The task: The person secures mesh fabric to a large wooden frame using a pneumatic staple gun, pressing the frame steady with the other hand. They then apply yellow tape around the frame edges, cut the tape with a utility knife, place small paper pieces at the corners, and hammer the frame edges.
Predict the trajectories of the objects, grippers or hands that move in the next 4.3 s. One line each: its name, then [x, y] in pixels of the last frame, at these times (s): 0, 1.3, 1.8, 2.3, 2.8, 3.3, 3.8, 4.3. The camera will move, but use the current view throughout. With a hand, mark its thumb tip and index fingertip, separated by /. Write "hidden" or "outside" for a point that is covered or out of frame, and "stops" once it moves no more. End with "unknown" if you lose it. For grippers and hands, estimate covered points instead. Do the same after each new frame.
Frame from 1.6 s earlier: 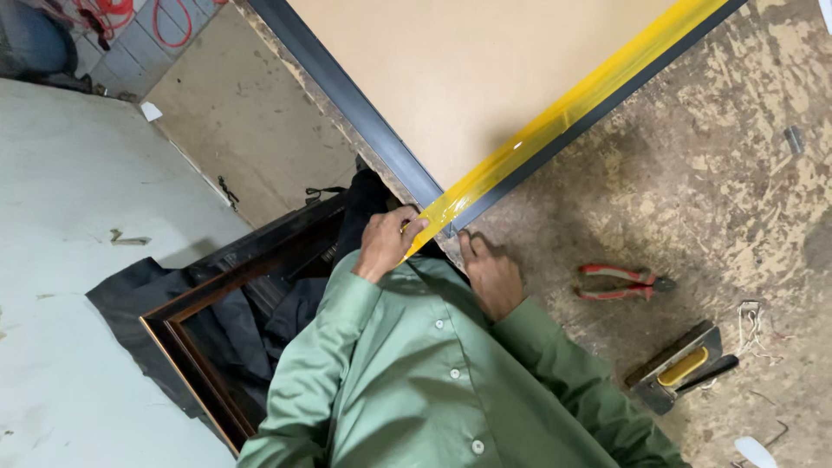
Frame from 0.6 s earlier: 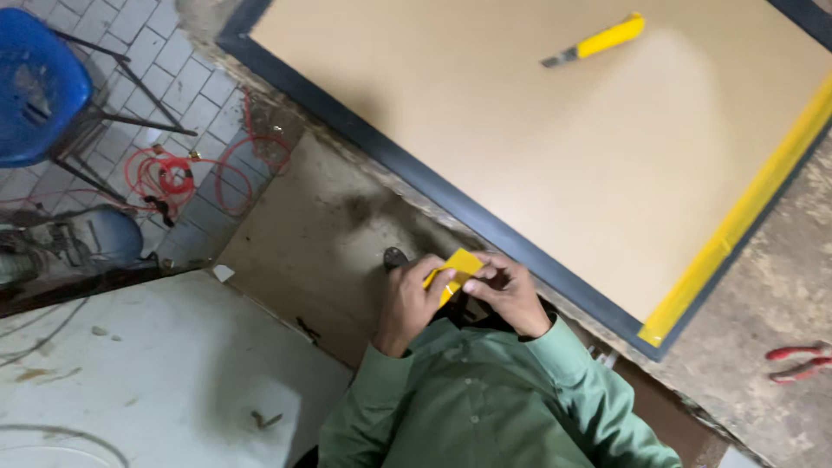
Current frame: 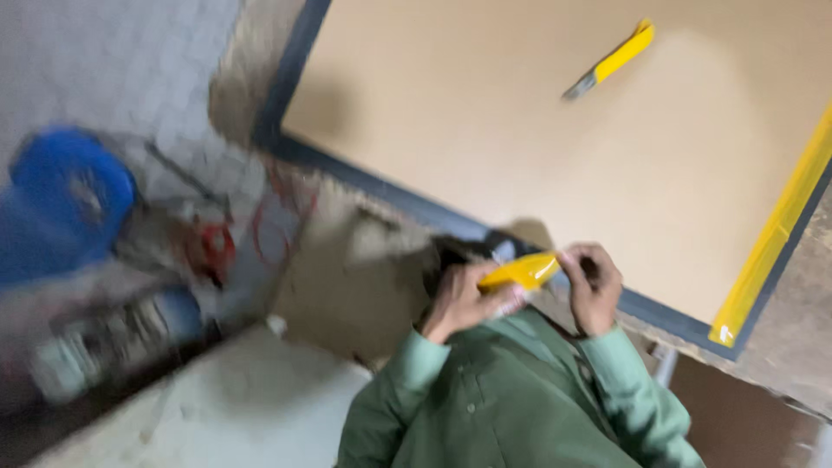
yellow tape roll: [510, 279] [395, 187] [401, 192] [406, 196] [410, 202] [213, 115] [229, 117] [247, 127]
left hand: [522, 294]/[509, 270] [403, 200]/[402, 176] [412, 206]/[412, 172] [414, 208]/[414, 176] [425, 214]/[415, 196] [238, 137]/[244, 119] [258, 133]/[260, 109] [270, 140]/[272, 132]
right hand: [563, 256]/[566, 255] [720, 335]/[732, 347] [692, 326]/[717, 322] [641, 327]/[706, 326] [448, 265]/[505, 237] [472, 280]/[534, 251] [468, 282]/[545, 253] [380, 238]/[452, 215]

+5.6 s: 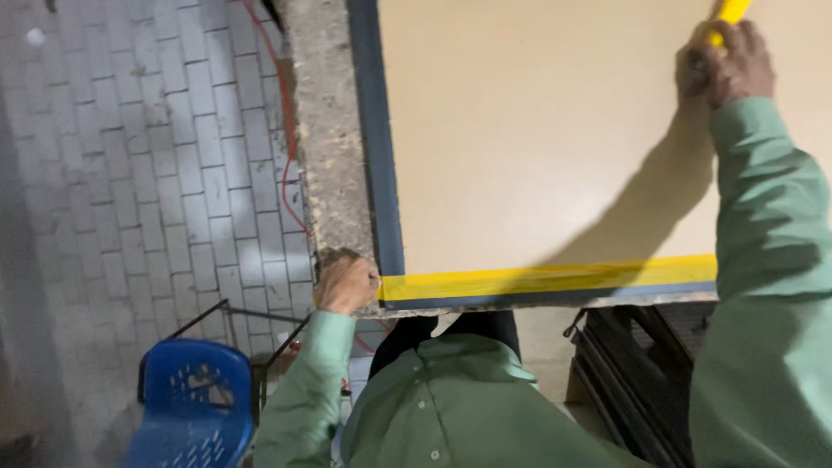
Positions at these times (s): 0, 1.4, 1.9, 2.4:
yellow tape roll: [346, 283] [360, 284] [361, 303] [358, 330]
yellow utility knife: [725, 21] [415, 344] [436, 371] [569, 164]
left hand: [374, 281]/[375, 278] [391, 275]/[384, 270] [374, 290]/[374, 295] [359, 305]/[359, 303]
right hand: [706, 55]/[695, 32] [413, 311]/[425, 278] [433, 330]/[431, 298] [543, 175]/[554, 127]

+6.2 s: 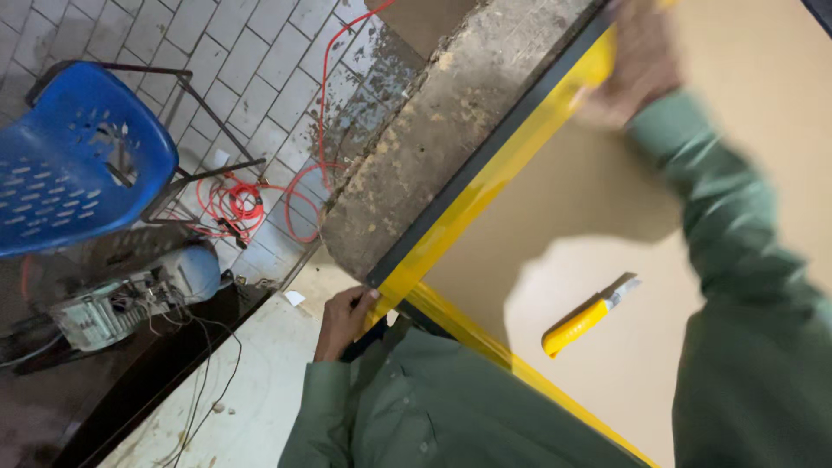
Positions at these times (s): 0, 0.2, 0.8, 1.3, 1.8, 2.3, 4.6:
yellow tape roll: [368, 313] [364, 311] [375, 294] [383, 300] [382, 300] [380, 313] [827, 70]
yellow utility knife: [588, 319] [588, 319] [588, 319] [449, 306] [426, 291] [495, 308] hidden
left hand: [375, 293]/[370, 297] [379, 285]/[372, 290] [392, 274]/[383, 268] [398, 275]/[386, 260] [399, 271]/[388, 261] [390, 305]/[385, 295] [819, 95]/outside

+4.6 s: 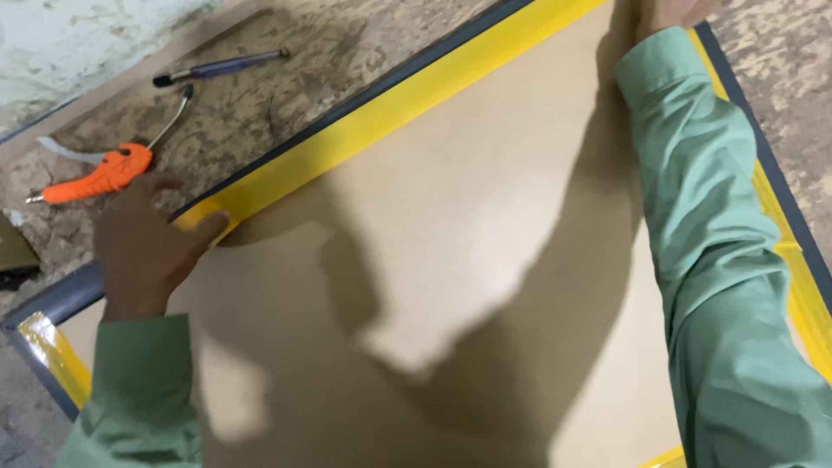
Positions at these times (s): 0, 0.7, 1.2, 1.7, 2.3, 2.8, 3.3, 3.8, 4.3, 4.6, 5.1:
yellow tape roll: [195, 224] [220, 207] [235, 191] [113, 270] [69, 311] [59, 315] [50, 317] [51, 303] [74, 289] [59, 301] [56, 310]
yellow utility knife: hidden hidden outside outside outside outside outside outside [427, 458] [167, 378] [94, 331]
left hand: [225, 219]/[175, 183] [258, 191]/[229, 162] [264, 181]/[217, 134] [118, 289]/[91, 259] [51, 310]/[37, 299] [59, 308]/[45, 294] [50, 306]/[28, 302] [59, 292]/[30, 292] [82, 271]/[62, 275] [60, 286]/[38, 284] [55, 294]/[30, 298]

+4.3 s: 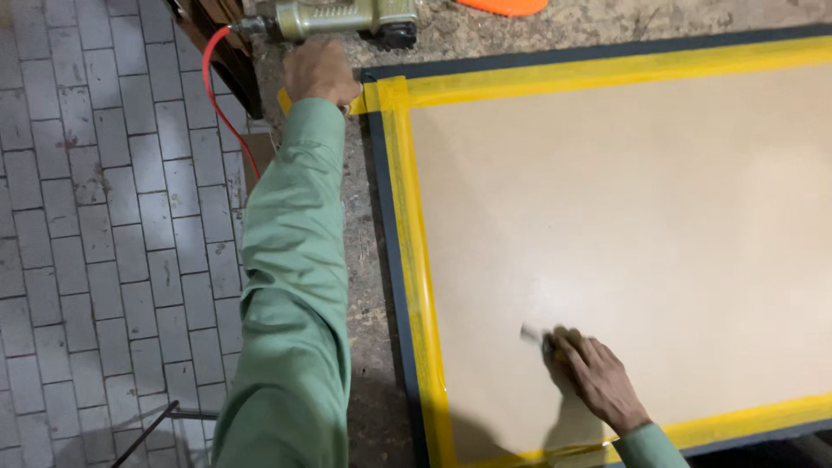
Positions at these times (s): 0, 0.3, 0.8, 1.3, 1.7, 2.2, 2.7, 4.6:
yellow tape roll: [312, 99] [310, 99] [313, 102] [307, 161] [417, 357] [705, 341] outside outside
yellow utility knife: [567, 354] [436, 185] [389, 123] [450, 251] [632, 393] [779, 448] outside outside
left hand: [355, 82]/[337, 77] [354, 81]/[338, 71] [361, 82]/[341, 75] [320, 137]/[303, 128] [421, 346]/[414, 332] [662, 353]/[679, 334] [797, 343]/[816, 331] outside
right hand: [565, 366]/[557, 329] [429, 173]/[427, 131] [381, 106]/[382, 77] [438, 227]/[440, 196] [634, 388]/[637, 355] [765, 449]/[789, 442] outside outside

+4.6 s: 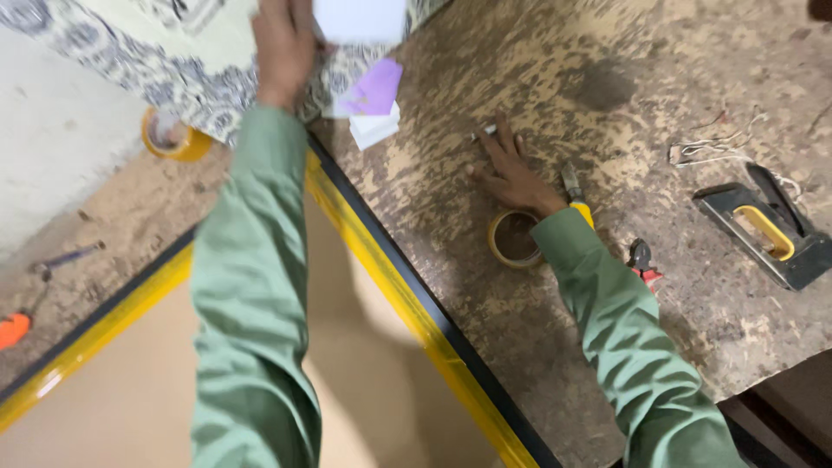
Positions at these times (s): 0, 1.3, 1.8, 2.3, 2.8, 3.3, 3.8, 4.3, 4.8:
metal hand staple gun with yellow grip: [764, 230] hidden outside outside stops
notched purple and white paper piece: [358, 20] [387, 431] outside [508, 460] [585, 409] [548, 411] [546, 409] [544, 403] [550, 414]
small stack of purple paper pieces: [358, 20] [349, 358] stops
left hand: outside [366, 465]/[364, 461] outside/[313, 463] outside [588, 389]/[605, 379] [548, 394]/[562, 382] [544, 396]/[562, 384] [549, 449]/[545, 415] [549, 438]/[556, 423]

